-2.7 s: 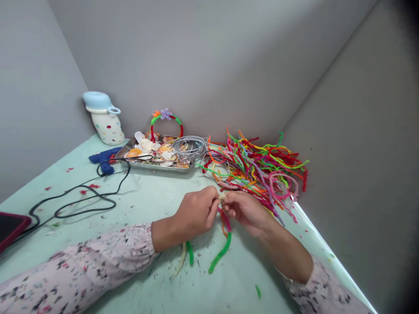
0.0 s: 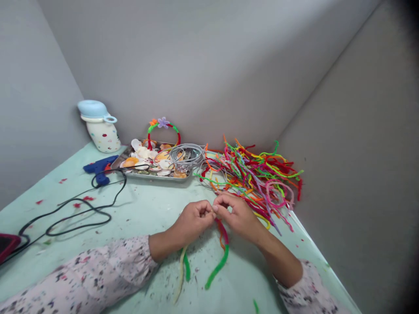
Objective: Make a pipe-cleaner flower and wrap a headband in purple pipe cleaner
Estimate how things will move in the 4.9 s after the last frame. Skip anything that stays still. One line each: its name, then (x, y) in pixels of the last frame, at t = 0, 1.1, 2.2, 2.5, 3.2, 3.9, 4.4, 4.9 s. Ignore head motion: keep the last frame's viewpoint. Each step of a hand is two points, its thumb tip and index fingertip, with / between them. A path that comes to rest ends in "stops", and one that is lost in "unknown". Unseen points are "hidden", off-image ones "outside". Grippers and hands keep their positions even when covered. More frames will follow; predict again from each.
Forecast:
pale yellow pipe-cleaner flower: (211, 215) (205, 198) (212, 200) (210, 201) (209, 201) stops
left hand: (215, 214)/(211, 220) (209, 196)/(208, 201) (210, 198)/(205, 205) (208, 197)/(202, 206) (209, 200)/(203, 208) (208, 199)/(203, 207) (209, 200)/(204, 207) (212, 206)/(207, 209)
right hand: (215, 206)/(215, 212) (209, 207)/(208, 210) (219, 202)/(215, 209) (217, 203)/(215, 201) (218, 210)/(209, 207) (215, 214)/(204, 208) (215, 213)/(209, 209) (216, 209)/(216, 210)

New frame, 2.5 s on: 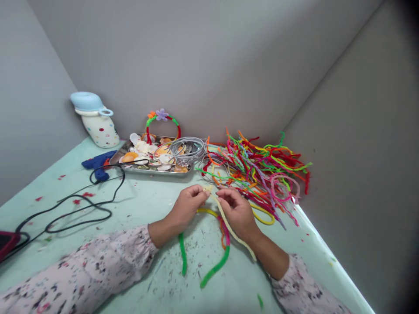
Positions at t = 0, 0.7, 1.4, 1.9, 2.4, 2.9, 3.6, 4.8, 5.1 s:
left hand: (210, 192)/(204, 201) (212, 195)/(205, 203) (211, 194)/(206, 202) (212, 195)/(206, 202) (214, 201)/(209, 204) (215, 203)/(215, 204) (214, 200)/(211, 204) (212, 198)/(207, 204) (214, 203)/(208, 207)
right hand: (220, 198)/(217, 196) (221, 206)/(211, 202) (218, 209)/(206, 203) (218, 208)/(211, 204) (218, 204)/(218, 205) (219, 203)/(220, 204) (219, 204)/(217, 202) (221, 203)/(217, 193) (220, 206)/(215, 204)

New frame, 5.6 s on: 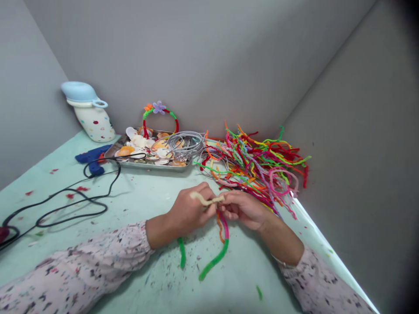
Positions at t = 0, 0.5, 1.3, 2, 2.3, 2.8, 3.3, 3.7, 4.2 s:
pale yellow pipe-cleaner flower: (215, 200) (209, 190) (209, 190) (210, 192) (202, 197) (217, 190) (211, 189) (206, 186) (207, 184)
left hand: (213, 202)/(213, 204) (212, 195)/(205, 200) (212, 195)/(208, 199) (215, 199)/(213, 202) (210, 204)/(216, 206) (208, 203)/(211, 206) (210, 194)/(215, 184) (214, 186)/(215, 179) (211, 184)/(208, 183)
right hand: (221, 199)/(221, 205) (218, 198)/(215, 197) (218, 191)/(217, 196) (213, 197)/(211, 183) (211, 201)/(205, 197) (209, 201)/(212, 194) (218, 201)/(204, 194) (216, 201)/(203, 195) (219, 197)/(211, 191)

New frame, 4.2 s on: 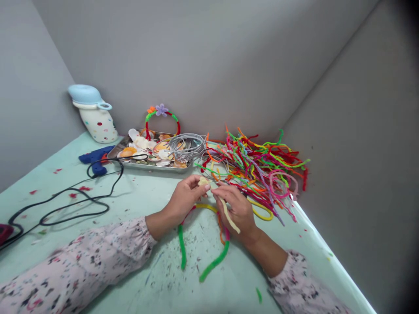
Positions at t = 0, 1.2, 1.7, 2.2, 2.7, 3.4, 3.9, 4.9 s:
pale yellow pipe-cleaner flower: (207, 186) (215, 193) (213, 193) (214, 194) (214, 192) stops
left hand: (212, 186)/(208, 185) (218, 200)/(219, 197) (216, 198)/(211, 202) (216, 199)/(213, 204) (216, 196)/(211, 201) (216, 192)/(209, 199) stops
right hand: (219, 199)/(211, 193) (223, 191)/(220, 193) (219, 194)/(217, 193) (218, 192)/(216, 191) (222, 187)/(218, 186) (221, 188)/(219, 193) (208, 201)/(209, 207) (216, 199)/(216, 203)

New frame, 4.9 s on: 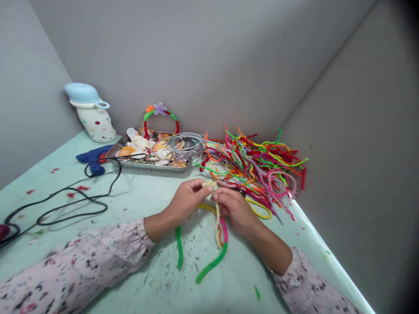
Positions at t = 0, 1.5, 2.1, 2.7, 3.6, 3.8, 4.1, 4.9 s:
right hand: (215, 197)/(215, 201) (215, 194)/(216, 189) (216, 191)/(215, 188) (217, 190)/(216, 192) (218, 191)/(215, 195) (218, 191)/(218, 200) (220, 194)/(218, 198) (221, 190)/(219, 197)

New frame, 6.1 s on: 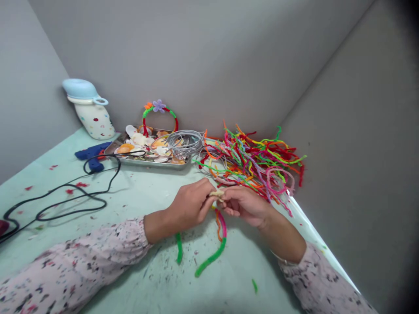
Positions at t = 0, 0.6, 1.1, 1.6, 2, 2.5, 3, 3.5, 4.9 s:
pale yellow pipe-cleaner flower: (217, 194) (211, 186) (212, 187) (210, 185) (212, 190) (211, 187) (207, 186) stops
left hand: (215, 198)/(213, 201) (214, 189)/(213, 196) (216, 191)/(217, 195) (216, 191)/(214, 191) (216, 191)/(214, 190) (214, 187)/(213, 186) (211, 184)/(209, 189) (213, 186)/(208, 192) (212, 189)/(209, 193)
right hand: (220, 197)/(222, 202) (219, 189)/(221, 196) (219, 188)/(219, 193) (216, 187)/(217, 190) (216, 190)/(219, 196) (215, 196)/(218, 203) (211, 198)/(208, 203) (213, 197)/(206, 197) (214, 195)/(214, 198)

